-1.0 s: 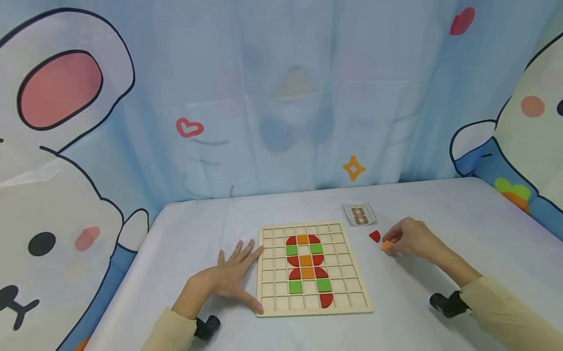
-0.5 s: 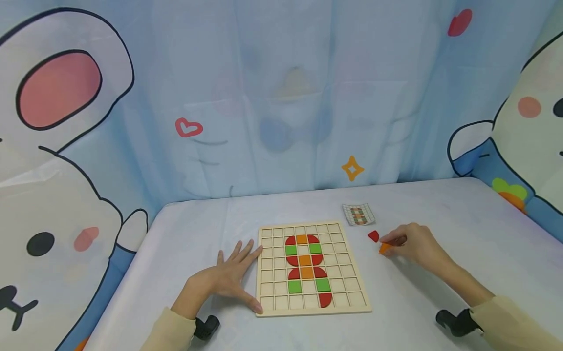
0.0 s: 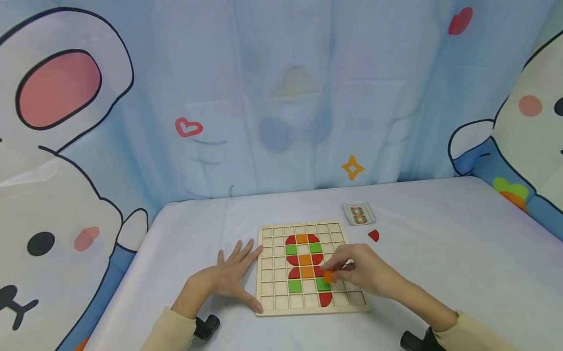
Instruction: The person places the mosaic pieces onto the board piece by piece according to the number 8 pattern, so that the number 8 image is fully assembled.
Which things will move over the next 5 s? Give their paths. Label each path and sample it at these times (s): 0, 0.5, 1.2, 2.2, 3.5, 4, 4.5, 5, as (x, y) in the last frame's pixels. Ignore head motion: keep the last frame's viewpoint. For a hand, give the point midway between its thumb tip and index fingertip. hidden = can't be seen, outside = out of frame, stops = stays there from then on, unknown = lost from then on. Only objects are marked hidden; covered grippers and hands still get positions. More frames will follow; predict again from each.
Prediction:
orange square mosaic tile: (329, 277) (311, 296) (312, 302) stops
right hand: (340, 271) (320, 292) (320, 295) (321, 296) (385, 233) stops

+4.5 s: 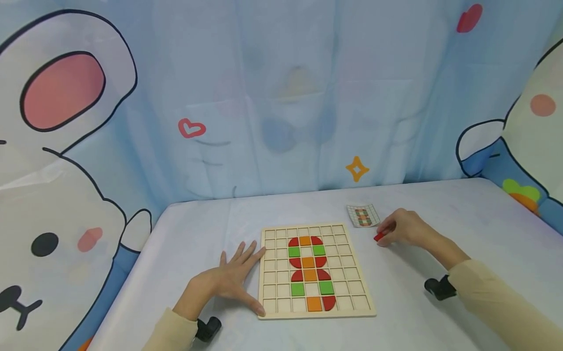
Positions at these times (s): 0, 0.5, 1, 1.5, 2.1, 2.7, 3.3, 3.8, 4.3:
red quarter-circle mosaic tile: (379, 236) (381, 236) (381, 238) (370, 246) (344, 275) (328, 287) (304, 296) (299, 303) (300, 304)
right hand: (392, 237) (391, 237) (388, 241) (375, 248) (353, 275) (341, 286) (318, 293) (308, 295) (309, 297)

